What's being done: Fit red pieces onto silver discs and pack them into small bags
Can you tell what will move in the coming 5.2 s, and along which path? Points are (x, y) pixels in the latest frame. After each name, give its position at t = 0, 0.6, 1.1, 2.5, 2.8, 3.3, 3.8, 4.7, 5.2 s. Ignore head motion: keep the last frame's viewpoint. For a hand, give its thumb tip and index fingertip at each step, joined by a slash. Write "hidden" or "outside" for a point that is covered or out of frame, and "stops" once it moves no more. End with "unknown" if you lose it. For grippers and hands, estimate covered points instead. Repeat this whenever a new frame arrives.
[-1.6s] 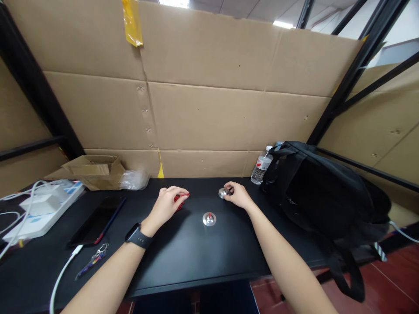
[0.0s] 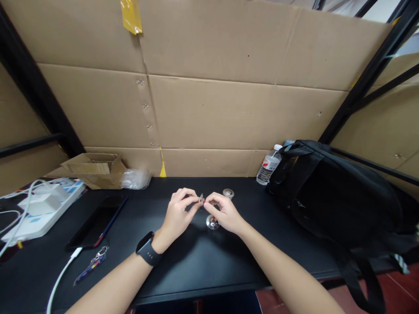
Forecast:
silver disc with red peg: (212, 222) (212, 222) (212, 222) (212, 222) (212, 222) (212, 222) (214, 225) (218, 216) (210, 197)
silver disc: (202, 201) (204, 205) (207, 207) (211, 209) (211, 209) (211, 209) (208, 209) (206, 210) (202, 196)
red plastic peg: (204, 201) (207, 204) (210, 204) (212, 207) (212, 207) (212, 207) hidden hidden (200, 196)
small clear plastic bag: hidden hidden hidden hidden (135, 173) (209, 190) stops
right hand: (205, 204)/(206, 208) (209, 206)/(209, 211) (212, 204)/(212, 208) (217, 201)/(215, 204) (217, 201)/(215, 204) (218, 209)/(212, 209) (217, 230)/(211, 224) (222, 212)/(221, 215) (215, 196)/(215, 198)

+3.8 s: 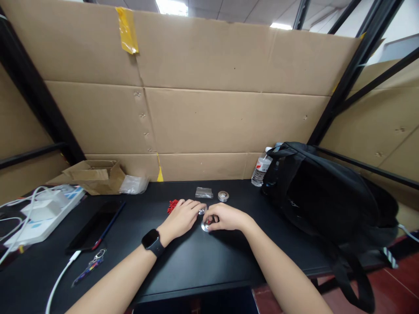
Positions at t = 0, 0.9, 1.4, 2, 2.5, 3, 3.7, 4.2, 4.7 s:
silver disc with red peg: (207, 226) (212, 217) (202, 198) (199, 202) (213, 188) (221, 185) (220, 188) (218, 193) (218, 209)
silver disc: (202, 210) (200, 211) (196, 198) (197, 202) (212, 188) (220, 185) (218, 188) (217, 193) (217, 209)
red plastic peg: hidden hidden (194, 198) (195, 202) (208, 188) (216, 184) (215, 189) hidden hidden
small clear plastic bag: (204, 193) (204, 193) (204, 193) (204, 193) (204, 193) (209, 204) (206, 209) (203, 205) (202, 203)
left hand: (198, 212)/(206, 208) (197, 207)/(196, 213) (193, 197)/(193, 202) (196, 200)/(197, 203) (193, 198)/(196, 190) (205, 217)/(210, 208) (205, 219)/(204, 214) (204, 224)/(210, 220) (203, 226)/(211, 215)
right hand: (210, 231)/(205, 225) (216, 213)/(215, 216) (207, 197)/(207, 200) (202, 201)/(201, 193) (215, 190)/(215, 183) (220, 187)/(222, 178) (218, 192)/(219, 181) (216, 200)/(215, 189) (217, 218)/(216, 208)

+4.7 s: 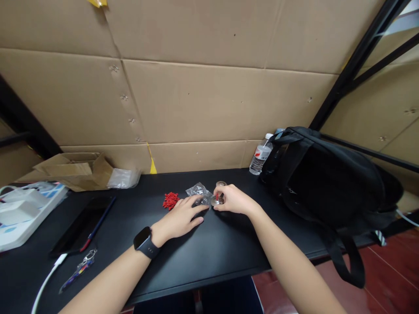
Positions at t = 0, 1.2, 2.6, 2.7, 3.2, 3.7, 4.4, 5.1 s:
silver disc with red peg: (217, 200) (203, 197) (204, 201) (204, 200) (203, 198) (183, 182) (162, 182) (162, 177)
silver disc: (216, 201) hidden hidden hidden (202, 197) (184, 182) (162, 181) hidden
small clear plastic bag: (200, 194) (201, 200) (202, 201) (204, 199) (202, 198) (181, 181) (160, 182) (161, 177)
left hand: (202, 218)/(210, 207) (200, 225)/(210, 216) (195, 202)/(200, 202) (198, 204)/(200, 203) (195, 199)/(197, 199) (175, 183)/(175, 183) (155, 182)/(154, 180) (171, 190)/(173, 189)
right hand: (216, 209)/(215, 199) (206, 195)/(205, 188) (213, 199)/(206, 199) (214, 201)/(204, 199) (208, 195)/(205, 195) (207, 193)/(206, 184) (208, 194)/(205, 187) (220, 190)/(217, 182)

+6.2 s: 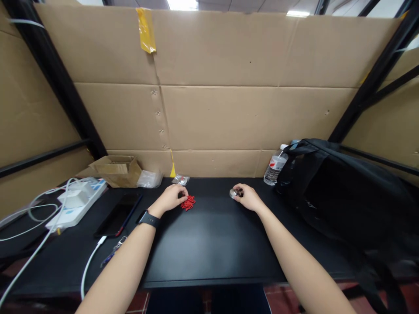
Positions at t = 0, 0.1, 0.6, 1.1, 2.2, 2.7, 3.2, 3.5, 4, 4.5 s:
silver disc: (234, 193) (234, 193) (224, 190) (209, 195) (212, 199) (213, 201) (214, 203) (208, 203) (217, 212) (217, 214)
red plastic peg: hidden hidden (200, 193) (206, 194) (210, 199) (210, 201) (210, 203) (213, 203) (218, 209) (217, 211)
left hand: (187, 197)/(187, 198) (187, 195)/(186, 197) (200, 195)/(197, 195) (211, 197)/(212, 198) (208, 199)/(211, 200) (210, 201)/(212, 202) (214, 210)/(214, 197) (211, 211)/(209, 199) (188, 193)/(192, 192) (190, 197)/(191, 198)
right hand: (236, 198)/(233, 191) (237, 198)/(233, 190) (226, 197)/(225, 187) (211, 206)/(212, 192) (214, 200)/(214, 203) (215, 204)/(215, 204) (217, 205)/(217, 206) (218, 205)/(219, 206) (221, 207)/(222, 208) (235, 199)/(232, 189)

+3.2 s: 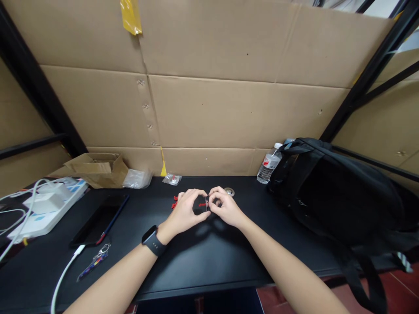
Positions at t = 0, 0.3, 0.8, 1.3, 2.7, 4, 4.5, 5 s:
silver disc: (207, 204) (201, 205) (211, 214) stops
red plastic peg: (203, 205) (207, 204) (211, 210) stops
silver disc: hidden hidden hidden (229, 191) (204, 196) (206, 202) (200, 210) (201, 203)
red plastic peg: hidden hidden hidden hidden (201, 197) (201, 202) (204, 208) (197, 202)
left hand: (207, 211)/(207, 198) (204, 212)/(202, 200) (180, 194)/(184, 192) (182, 198)/(183, 198) (202, 199)/(204, 199) (202, 201)/(204, 200) (206, 208)/(205, 211) (197, 202)/(200, 205)
right hand: (210, 206)/(211, 207) (212, 206)/(212, 207) (215, 208)/(216, 209) (229, 198)/(226, 188) (204, 208)/(207, 194) (208, 201)/(207, 206) (209, 204)/(208, 207) (217, 216)/(210, 215)

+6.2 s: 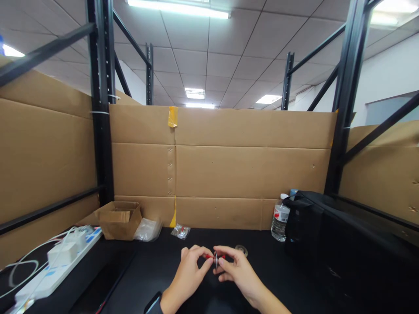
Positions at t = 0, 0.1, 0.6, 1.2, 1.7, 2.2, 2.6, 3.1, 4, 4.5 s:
silver disc: (217, 260) (217, 257) (216, 260) (217, 261) (223, 255) (225, 253) (235, 241) (235, 254) (228, 267) (222, 264)
red plastic peg: (221, 258) (222, 256) (222, 256) (222, 260) (227, 256) (230, 253) (238, 241) (240, 254) hidden hidden
silver disc: (215, 260) (216, 257) (214, 260) (215, 261) (221, 255) (224, 253) (233, 241) (233, 253) (226, 269) (220, 266)
red plastic peg: (209, 257) (210, 256) (209, 259) (210, 260) (215, 257) (218, 253) (228, 241) hidden hidden hidden
small clear plastic bag: hidden hidden hidden hidden (147, 228) (140, 222) (200, 230) (220, 258) stops
left hand: (212, 259)/(214, 260) (212, 259)/(214, 261) (212, 261)/(215, 261) (213, 262)/(215, 261) (150, 230)/(146, 232) (136, 228)/(135, 230) (194, 243)/(196, 244) (221, 291)/(224, 281) (221, 302)/(229, 286) (220, 301)/(230, 285)
right hand: (221, 258)/(216, 247) (220, 258)/(215, 248) (217, 259)/(214, 248) (215, 266)/(214, 249) (220, 261)/(219, 247) (223, 257)/(221, 244) (231, 245)/(231, 232) (233, 264)/(231, 249) (231, 282)/(230, 272) (228, 270)/(225, 263)

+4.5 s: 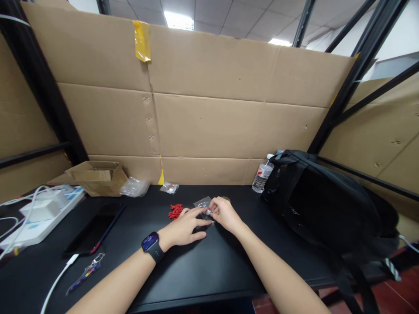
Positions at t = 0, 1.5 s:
left hand: (204, 235)/(213, 224) (198, 213)/(200, 208)

